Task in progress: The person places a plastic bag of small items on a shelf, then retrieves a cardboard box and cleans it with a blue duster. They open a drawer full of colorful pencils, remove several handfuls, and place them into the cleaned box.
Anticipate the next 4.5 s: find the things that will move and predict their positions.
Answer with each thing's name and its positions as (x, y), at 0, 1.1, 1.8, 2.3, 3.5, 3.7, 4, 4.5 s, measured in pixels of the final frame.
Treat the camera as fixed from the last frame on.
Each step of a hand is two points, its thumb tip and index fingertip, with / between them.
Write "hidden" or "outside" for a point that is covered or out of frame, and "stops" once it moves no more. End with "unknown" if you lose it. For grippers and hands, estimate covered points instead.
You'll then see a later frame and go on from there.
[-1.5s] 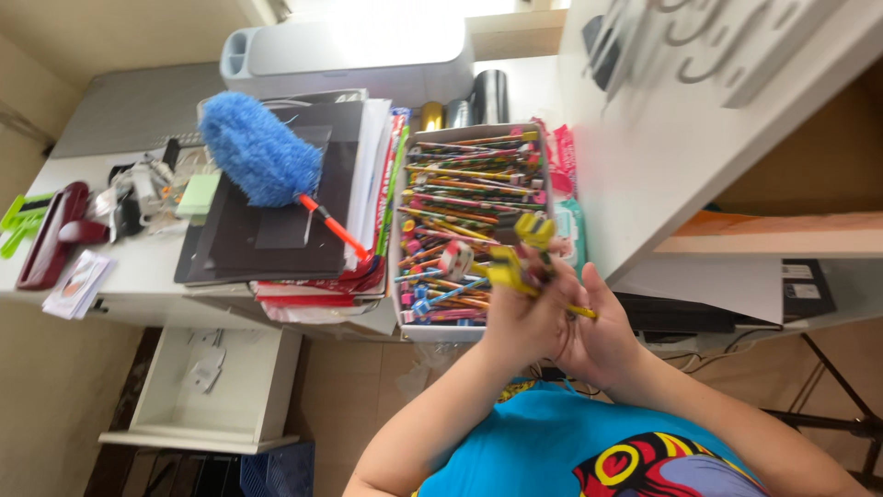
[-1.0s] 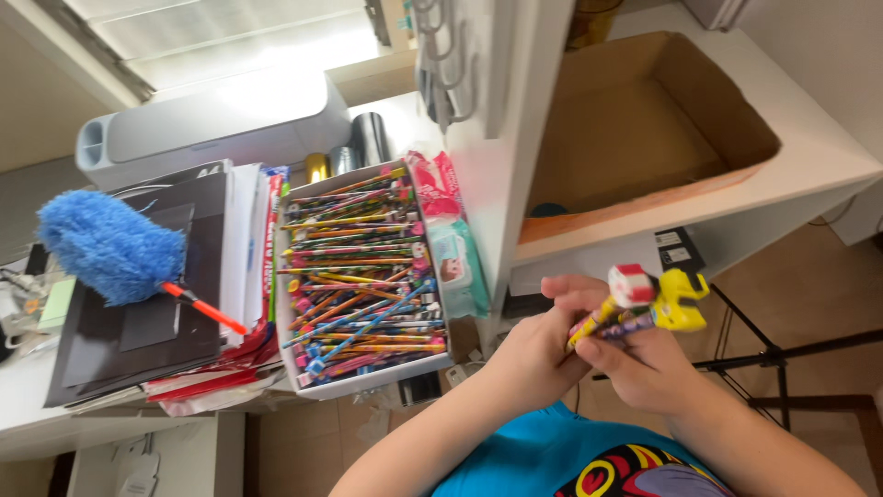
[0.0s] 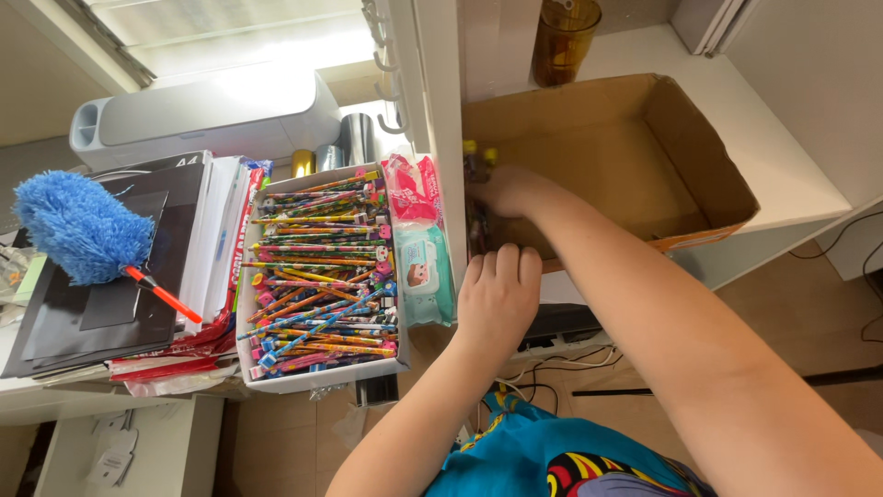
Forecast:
large bunch of colorful pencils: hidden hidden hidden (304, 302) (194, 293) (145, 328) (176, 330) (229, 315)
left hand: (521, 268)/(523, 267) (481, 319)/(482, 312) (303, 376)/(301, 368) (300, 296)/(302, 283) (214, 297)/(225, 294) (163, 327)/(169, 322) (194, 331)/(207, 328) (239, 319)/(239, 303)
right hand: (452, 199)/(486, 207) (543, 163)/(556, 161) (365, 288)/(341, 272) (352, 347)/(338, 329) (265, 326)/(276, 313) (312, 292)/(315, 280) (321, 287)/(325, 285) (267, 317)/(286, 320)

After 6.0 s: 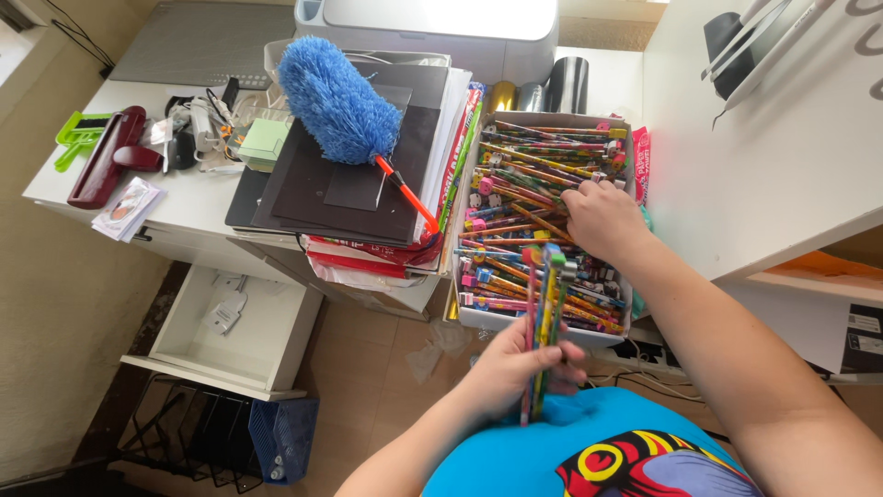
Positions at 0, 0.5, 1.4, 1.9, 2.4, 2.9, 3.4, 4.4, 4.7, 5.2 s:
large bunch of colorful pencils: (542, 331) (499, 234) (541, 224) (520, 228) (544, 255) (661, 320) outside outside outside (812, 175)
plain pink pencil: hidden (564, 162) (552, 193) (580, 157) (558, 191) (538, 220) stops
left hand: (564, 357)/(566, 336) (518, 242)/(508, 224) (562, 226)/(548, 213) (540, 229)/(533, 215) (555, 233)/(551, 225) (685, 365)/(686, 351) (854, 443)/(839, 408) outside outside (836, 293)/(824, 262)
right hand: (576, 222)/(571, 209) (585, 224)/(581, 223) (574, 265)/(565, 258) (596, 229)/(587, 237) (562, 260)/(544, 229) (731, 351)/(682, 281) outside outside outside (775, 190)/(786, 200)

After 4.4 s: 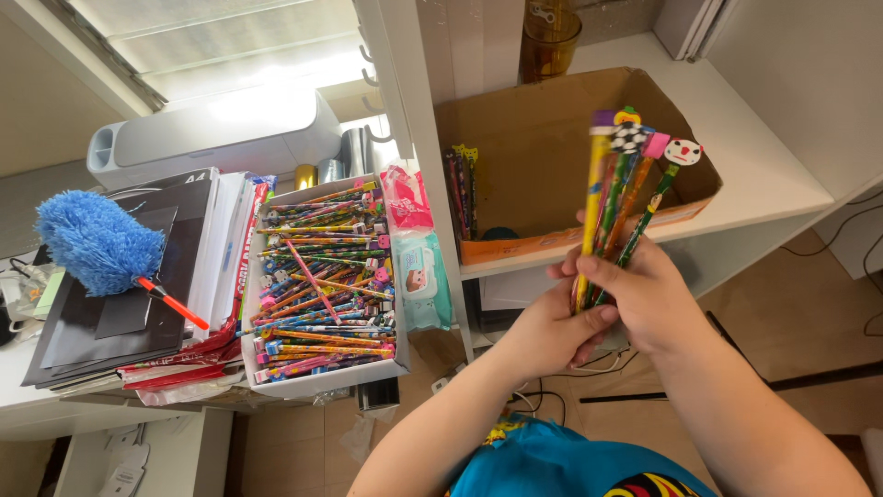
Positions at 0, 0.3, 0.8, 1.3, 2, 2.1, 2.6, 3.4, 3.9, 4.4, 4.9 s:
large bunch of colorful pencils: (614, 214) (556, 159) (495, 180) (516, 166) (507, 174) (507, 173) (508, 178) (512, 176) (497, 208) stops
green pencil with snowman topper: (651, 210) (582, 123) (560, 134) (545, 141) (533, 157) (534, 155) (543, 150) (544, 155) (531, 187) stops
orange pencil with pink topper: (632, 193) (567, 124) (546, 131) (531, 137) (524, 160) (523, 159) (535, 156) (531, 167) (523, 187) stops
left hand: (616, 314)/(604, 319) (568, 272)/(524, 233) (524, 267)/(502, 248) (519, 227)/(514, 238) (513, 204)/(508, 205) (501, 206)/(494, 204) (532, 220)/(504, 193) (534, 240)/(524, 214) (568, 250)/(539, 254) (510, 282)/(518, 284) (329, 375)/(328, 358)
right hand: (570, 271)/(573, 230) (529, 177)/(530, 176) (473, 201)/(498, 203) (531, 173)/(536, 185) (535, 190)/(539, 194) (542, 185)/(545, 192) (551, 186)/(552, 194) (558, 181)/(565, 187) (546, 138)/(549, 130) (564, 212)/(564, 208) (343, 273)/(331, 253)

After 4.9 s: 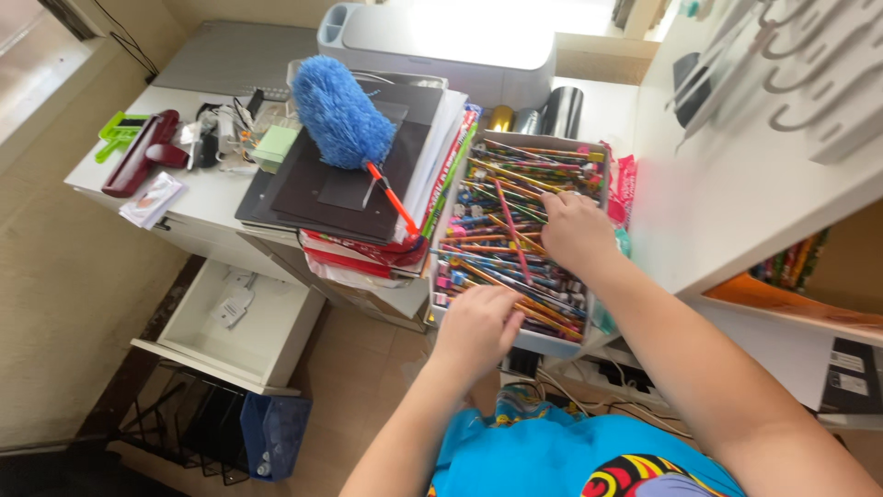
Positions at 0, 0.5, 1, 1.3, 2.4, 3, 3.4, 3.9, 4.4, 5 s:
bunch of blue and green pencils: hidden hidden (561, 179) (560, 173) (688, 297) (755, 344) (869, 333) (879, 320) outside (760, 340)
orange pencil with white topper: hidden hidden hidden hidden (799, 333) outside outside stops
purple pencil with white topper: hidden hidden hidden hidden (731, 304) (780, 319) outside outside outside (862, 229)
plain pink pencil: (512, 231) (512, 231) (446, 253) stops
left hand: (521, 323)/(524, 306) (527, 295)/(527, 261) (521, 281)/(505, 267) (568, 259)/(532, 208) (739, 351)/(762, 328) (815, 378)/(830, 350) outside outside outside (800, 374)/(816, 344)
right hand: (551, 229)/(548, 204) (553, 235)/(548, 208) (562, 227)/(563, 197) (555, 222)/(557, 195) (735, 362)/(730, 358) (875, 280)/(858, 288) outside outside outside (844, 240)/(835, 243)

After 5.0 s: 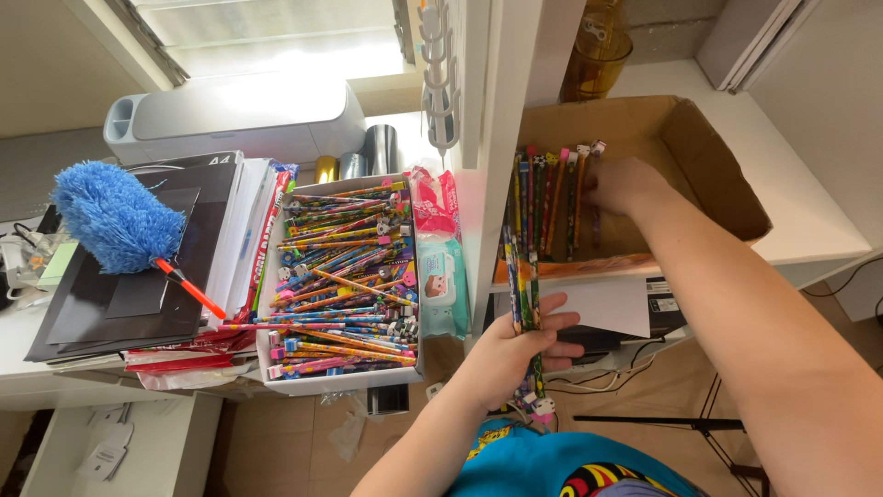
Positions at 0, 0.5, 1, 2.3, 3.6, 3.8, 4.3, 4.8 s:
bunch of blue and green pencils: (526, 318) (527, 327) (531, 330) (517, 339) (534, 326) (545, 318) (539, 275) (557, 309)
orange pencil with white topper: (579, 197) (579, 197) (579, 197) (579, 197) (579, 197) (579, 197) (617, 177) (674, 195)
purple pencil with white topper: (596, 193) (607, 183) (607, 183) (607, 183) (681, 148) (704, 130) stops
left hand: (554, 338)/(567, 305) (554, 348)/(567, 316) (563, 351)/(575, 319) (547, 360)/(560, 329) (562, 348)/(577, 319) (568, 344)/(581, 306) (538, 296)/(537, 281) (534, 330)/(545, 290)
right hand: (588, 206)/(588, 208) (535, 222)/(546, 227) (565, 217)/(549, 214) (534, 214)/(543, 220) (686, 190)/(675, 176) (613, 198)/(620, 209) (635, 246)/(630, 231) (677, 224)/(678, 239)

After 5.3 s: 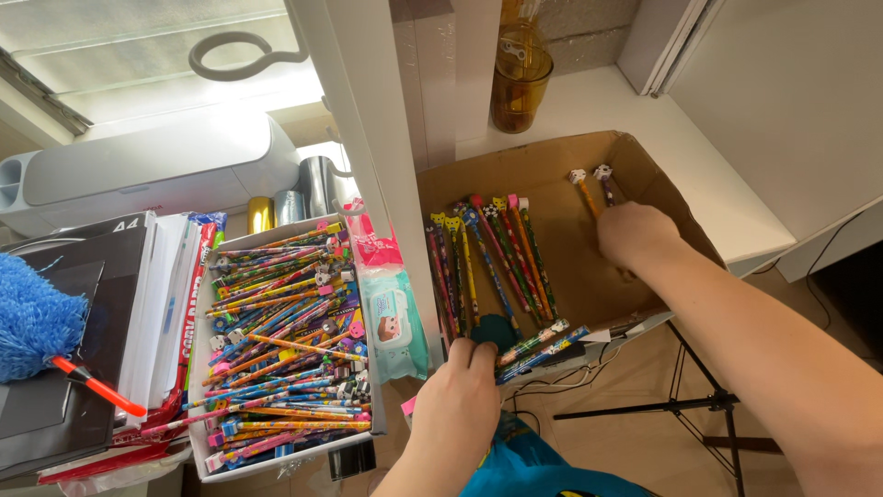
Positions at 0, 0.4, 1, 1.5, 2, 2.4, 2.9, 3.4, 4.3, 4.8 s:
orange pencil with white topper: (596, 214) (616, 221) stops
green pencil with snowman topper: (539, 258) (539, 258) (585, 202) (594, 223) stops
orange pencil with pink topper: (531, 257) (531, 257) (531, 257) (531, 257) (530, 248) (544, 239) (627, 223) (627, 224) (602, 200) (602, 200)
patterned pencil with yellow cat topper: (520, 260) (520, 260) (520, 260) (520, 260) (520, 260) (520, 260) (520, 260) (520, 260) (520, 260) (582, 215)
left hand: (484, 389)/(493, 371) (493, 385)/(497, 355) (490, 390)/(494, 349) (491, 386)/(496, 355) (485, 384)/(493, 347) (490, 386)/(493, 347) (491, 384)/(494, 349) (493, 383)/(499, 348) stops
right hand: (636, 252)/(627, 265) (617, 237)/(613, 244) (628, 241)/(613, 246) (617, 233)/(613, 241) (549, 272)/(542, 277) (562, 254)/(570, 265) (654, 246)/(655, 252) (627, 239)/(651, 244) (547, 228)/(561, 243) (598, 232)/(611, 236)

